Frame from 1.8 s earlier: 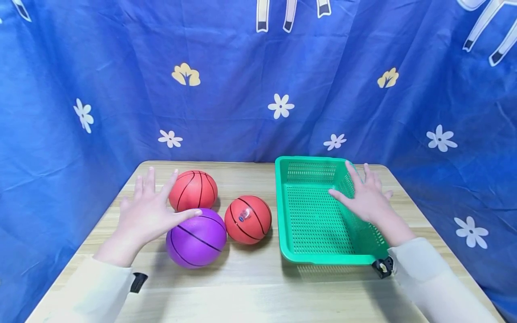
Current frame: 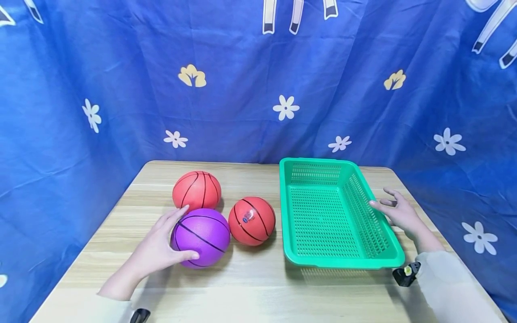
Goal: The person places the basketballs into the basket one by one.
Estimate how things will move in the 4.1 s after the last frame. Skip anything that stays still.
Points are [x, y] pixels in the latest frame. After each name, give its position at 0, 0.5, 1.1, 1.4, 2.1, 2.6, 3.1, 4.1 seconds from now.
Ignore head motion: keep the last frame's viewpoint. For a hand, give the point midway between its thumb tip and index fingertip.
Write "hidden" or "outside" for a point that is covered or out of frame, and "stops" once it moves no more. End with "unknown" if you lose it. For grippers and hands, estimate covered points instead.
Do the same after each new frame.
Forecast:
purple basketball: [201, 238] [202, 238] [200, 237] [198, 237] [190, 203] [210, 176] [249, 162] [326, 163]
left hand: [180, 231] [183, 233] [182, 233] [178, 231] [167, 198] [186, 168] [228, 151] [309, 150]
right hand: [367, 194] [365, 198] [364, 203] stops

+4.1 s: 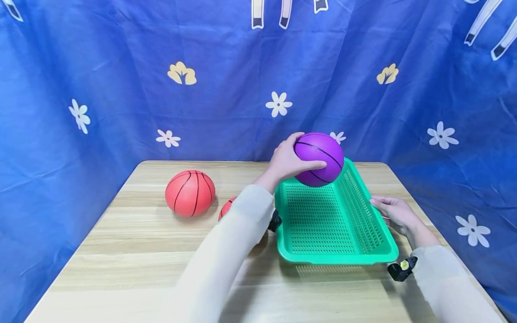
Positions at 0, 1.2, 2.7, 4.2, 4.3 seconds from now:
purple basketball: [318, 160] [324, 182] [330, 191] stops
left hand: [301, 147] [306, 172] [302, 163] [203, 151] [193, 156]

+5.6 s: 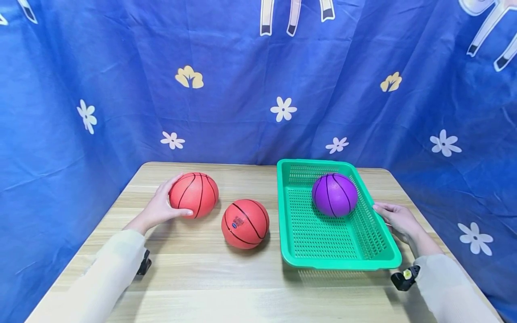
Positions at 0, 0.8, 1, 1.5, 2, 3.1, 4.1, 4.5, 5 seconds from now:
plain red basketball: [194, 196] [192, 189] [195, 180] [223, 155] [266, 152] [340, 201] [347, 232] stops
left hand: [173, 192] [172, 183] [173, 173] [201, 150] [243, 145] [325, 191] [337, 224] [335, 225] [332, 222]

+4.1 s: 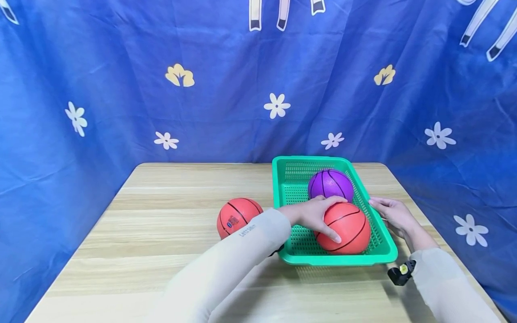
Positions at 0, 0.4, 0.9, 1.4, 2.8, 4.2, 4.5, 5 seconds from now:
red basketball with logo: [239, 219] [239, 219] [239, 219] [239, 219] [239, 219] [241, 203] [251, 183] [281, 178]
left hand: [332, 220] [330, 222] [328, 219] [324, 199] [225, 198] [226, 195] [236, 176] [265, 171]

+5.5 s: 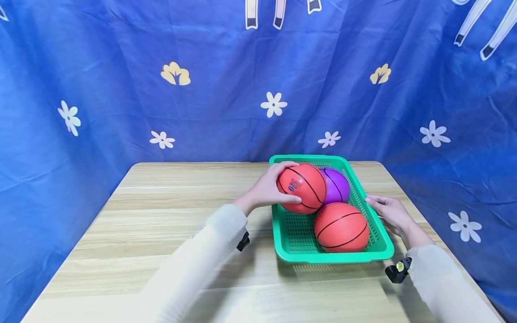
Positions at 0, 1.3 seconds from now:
left hand: [287, 182] [282, 194]

